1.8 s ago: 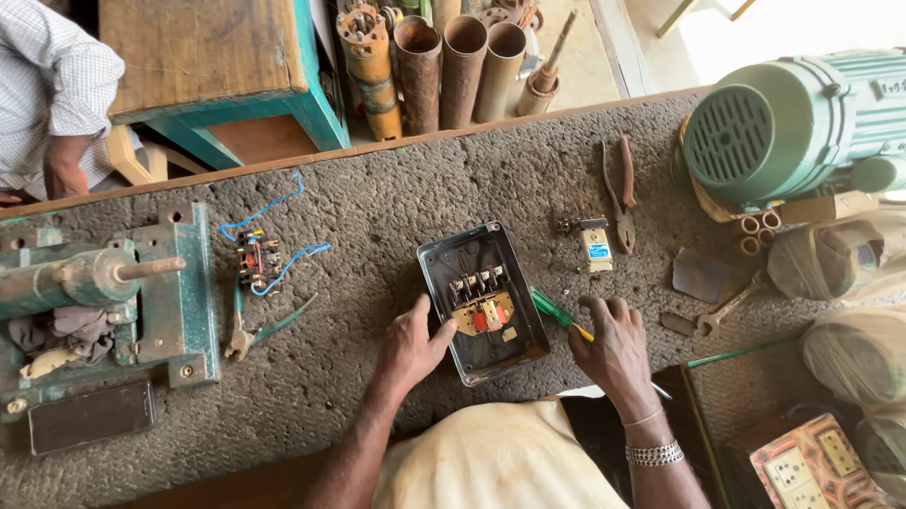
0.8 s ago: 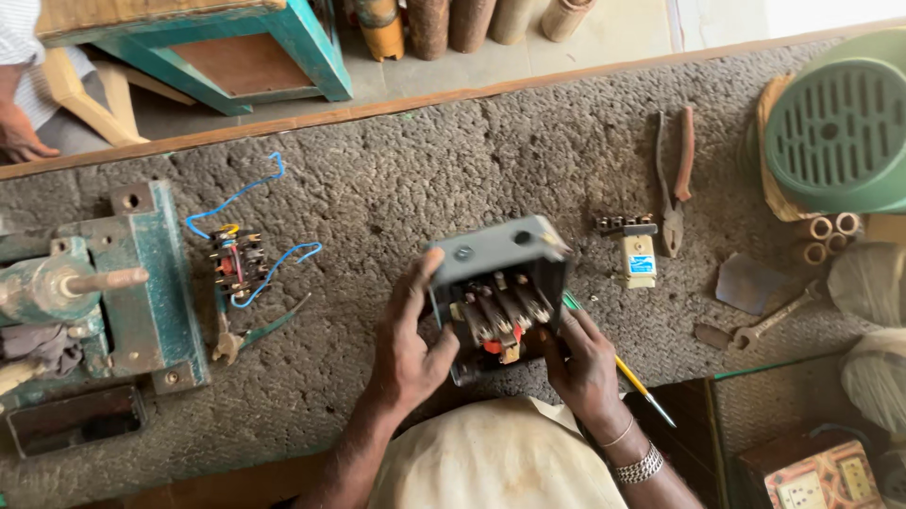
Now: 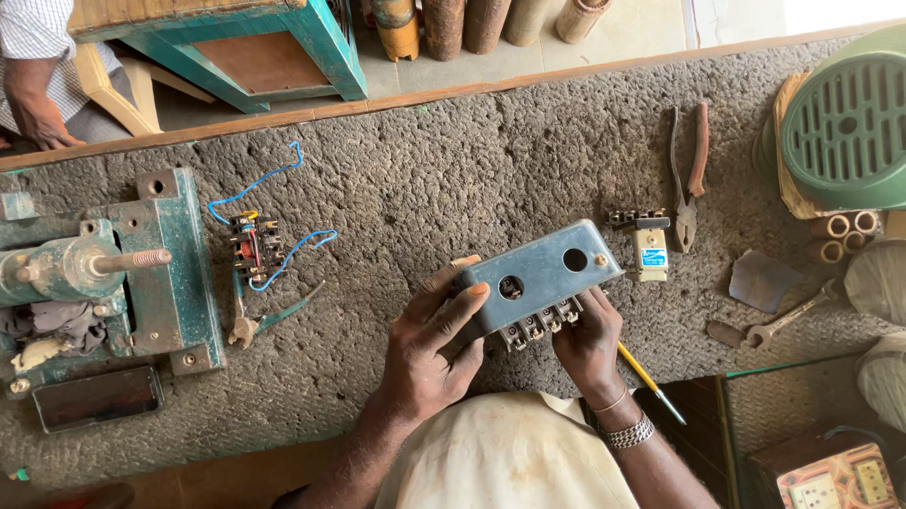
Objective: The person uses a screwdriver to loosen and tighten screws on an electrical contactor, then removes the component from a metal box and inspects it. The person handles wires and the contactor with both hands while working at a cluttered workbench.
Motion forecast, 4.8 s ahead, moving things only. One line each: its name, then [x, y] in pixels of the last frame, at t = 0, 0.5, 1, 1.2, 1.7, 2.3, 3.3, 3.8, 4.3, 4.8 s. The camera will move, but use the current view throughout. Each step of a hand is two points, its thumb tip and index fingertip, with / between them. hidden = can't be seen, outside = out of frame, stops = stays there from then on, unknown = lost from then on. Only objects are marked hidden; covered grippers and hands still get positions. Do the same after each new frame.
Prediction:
open dark metal box with contactor: [538, 280] [537, 281] [491, 308] [495, 297] [502, 298] stops
green-handled screwdriver with yellow shaft: [628, 358] [628, 358] [628, 358] [628, 358] [628, 358] [643, 340] [643, 339] [637, 336] [750, 418] [720, 487]
left hand: [480, 334]/[485, 286] [480, 335]/[475, 277] [432, 300]/[406, 238] [445, 288]/[411, 235] [480, 308]/[476, 244] [474, 280]/[477, 232] [478, 285]/[487, 228] [481, 289]/[489, 234] [467, 286]/[495, 235] [472, 282]/[497, 249]
right hand: [566, 314]/[554, 281] [575, 321]/[560, 275] [558, 323]/[553, 287] [556, 314]/[553, 279] [594, 306]/[597, 284] [586, 306]/[591, 284] [585, 302]/[591, 282] [580, 305]/[588, 275] [711, 341]/[770, 313] [783, 455]/outside

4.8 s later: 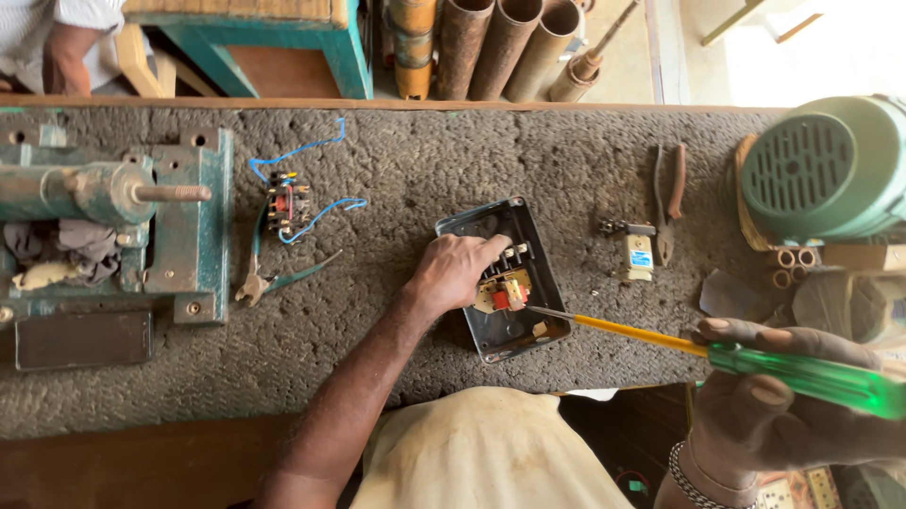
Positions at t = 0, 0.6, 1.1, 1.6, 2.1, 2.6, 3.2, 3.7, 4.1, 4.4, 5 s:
green-handled screwdriver with yellow shaft: [722, 353] [468, 234] [446, 244] [422, 245] [389, 241] [349, 260] [411, 277] [459, 284] [456, 284] [451, 292] [443, 284]
left hand: [472, 273]/[501, 243] [476, 269]/[504, 245] [481, 266]/[503, 245] [479, 264]/[499, 244] [478, 271]/[497, 249] [473, 270]/[496, 250] [521, 308]/[536, 292] [530, 295]/[540, 266] [511, 303]/[516, 288] [523, 303]/[503, 276] [518, 291]/[521, 281]
right hand: [757, 364]/[876, 378] [555, 302]/[624, 269] [547, 302]/[609, 279] [563, 330]/[568, 278] [553, 328]/[536, 324] [522, 314]/[517, 286] [525, 307]/[516, 258] [497, 299]/[501, 253] [520, 284]/[526, 220] [489, 303]/[491, 267] [516, 280]/[527, 261]

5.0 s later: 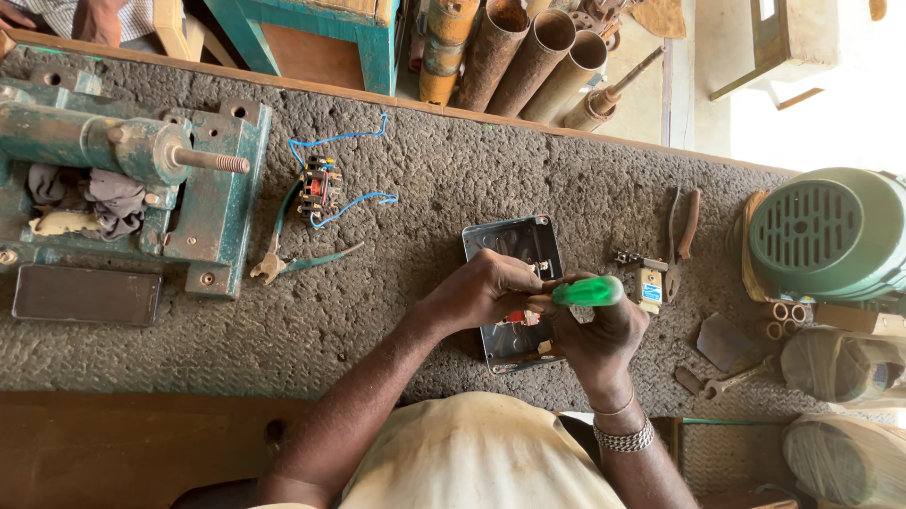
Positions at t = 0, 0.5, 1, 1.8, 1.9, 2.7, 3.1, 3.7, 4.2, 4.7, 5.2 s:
open dark metal box with contactor: [517, 294] [517, 294] [517, 294] [517, 294] [517, 294] [517, 294] [517, 294] [517, 294] [517, 294] [514, 296] [541, 301]
green-handled screwdriver with yellow shaft: [559, 296] [559, 298] [561, 299] [560, 303] [558, 305] [548, 301] [543, 294] [544, 300] [547, 304] [657, 321] [693, 357]
left hand: [547, 310]/[549, 300] [539, 314]/[548, 294] [537, 310]/[547, 295] [537, 314]/[548, 295] [536, 310]/[540, 302] [535, 313]/[549, 298] [541, 315]/[514, 293] [538, 321]/[522, 300] [527, 312]/[528, 278] [490, 322]/[462, 251] [524, 318]/[503, 241]
right hand: [547, 299]/[562, 283] [544, 302]/[567, 285] [544, 299]/[581, 273] [526, 309]/[545, 274] [527, 309]/[540, 275] [540, 306]/[545, 290] [522, 307]/[537, 285] [528, 313]/[534, 286] [545, 307]/[544, 282] [617, 322]/[635, 306] [659, 346]/[680, 334]

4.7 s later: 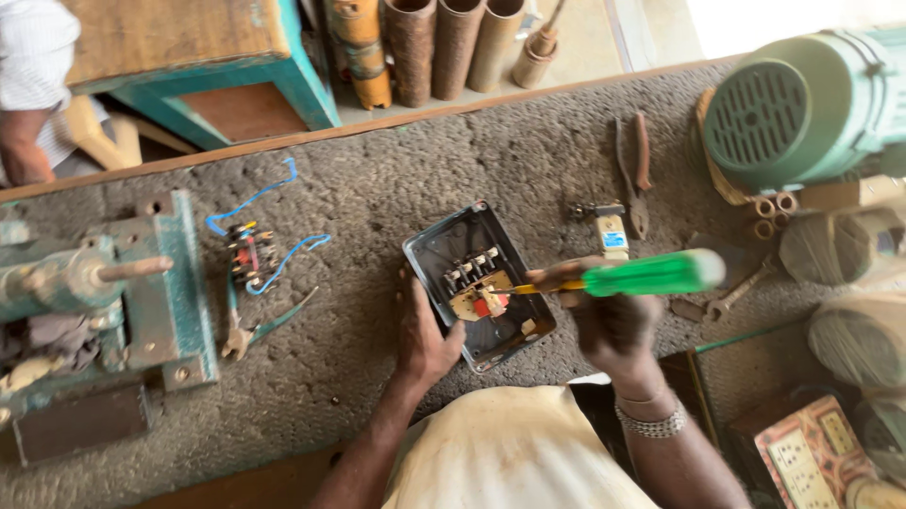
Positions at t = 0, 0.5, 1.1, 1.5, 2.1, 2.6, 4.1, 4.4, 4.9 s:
open dark metal box with contactor: [478, 286] [506, 282] [514, 280] [512, 279] [513, 282] [512, 288] [526, 281] stops
green-handled screwdriver with yellow shaft: [595, 283] [653, 302] [620, 324] [610, 322] [606, 292] [599, 271] [551, 285] [559, 287] [567, 278]
left hand: [464, 318]/[412, 260] [495, 305]/[445, 238] [495, 284]/[504, 247] [492, 282]/[505, 250] [492, 284]/[508, 253] [492, 287]/[505, 254] [546, 297]/[535, 290] [552, 309]/[556, 286] [537, 298]/[534, 298]
right hand: [560, 294]/[566, 275] [617, 300]/[633, 282] [579, 309]/[602, 297] [573, 307]/[594, 295] [577, 318]/[632, 267] [648, 319]/[611, 304] [629, 299]/[586, 306] [585, 329]/[581, 251] [712, 219]/[621, 293]

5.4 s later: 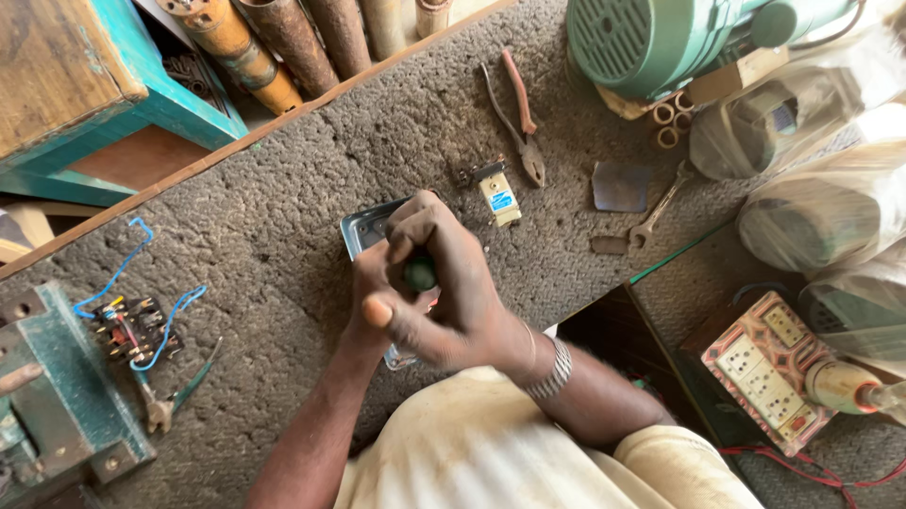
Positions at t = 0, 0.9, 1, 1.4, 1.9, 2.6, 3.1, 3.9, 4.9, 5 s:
green-handled screwdriver with yellow shaft: [416, 276] [480, 270] [504, 282] [500, 303] [491, 318] [488, 321] [474, 324] [485, 340] [463, 344] [460, 335]
left hand: [444, 270]/[425, 253] [469, 285]/[459, 267] [475, 297]/[476, 282] [469, 308]/[485, 291] [465, 312]/[477, 301] [460, 308]/[482, 299] [451, 311]/[484, 303] [466, 317]/[465, 320] [465, 318]/[449, 316] [473, 320]/[449, 314]
right hand: [375, 306]/[407, 265] [478, 301]/[462, 277] [548, 310]/[500, 284] [542, 324]/[501, 301] [493, 376]/[486, 317] [482, 383]/[484, 320] [476, 363]/[474, 343] [466, 418]/[471, 379] [457, 442]/[439, 377] [436, 426]/[443, 349]

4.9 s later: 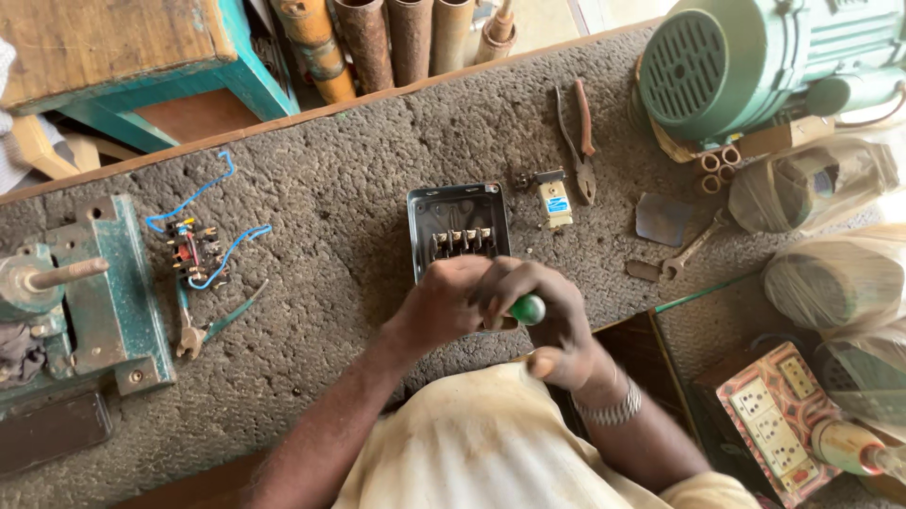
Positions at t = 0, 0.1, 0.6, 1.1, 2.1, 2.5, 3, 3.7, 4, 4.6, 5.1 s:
green-handled screwdriver with yellow shaft: [517, 308] [514, 300] [563, 290] [562, 298] [515, 296] [526, 293] [512, 297] [503, 294] [506, 303] [516, 300] [654, 195]
left hand: [506, 299]/[492, 295] [513, 303]/[492, 292] [516, 288]/[529, 284] [516, 295]/[534, 284] [513, 311]/[521, 293] [517, 309]/[508, 284] [507, 303]/[512, 298] [495, 305]/[494, 293] [504, 302]/[483, 287] [509, 309]/[490, 277] [481, 303]/[457, 223]
right hand: [535, 361]/[508, 318] [512, 348]/[514, 294] [628, 291]/[584, 312] [642, 302]/[578, 294] [514, 318]/[537, 262] [501, 314]/[505, 279] [506, 300]/[511, 269] [504, 299]/[489, 290] [478, 312]/[484, 285] [491, 302]/[486, 279] [625, 226]/[624, 212]

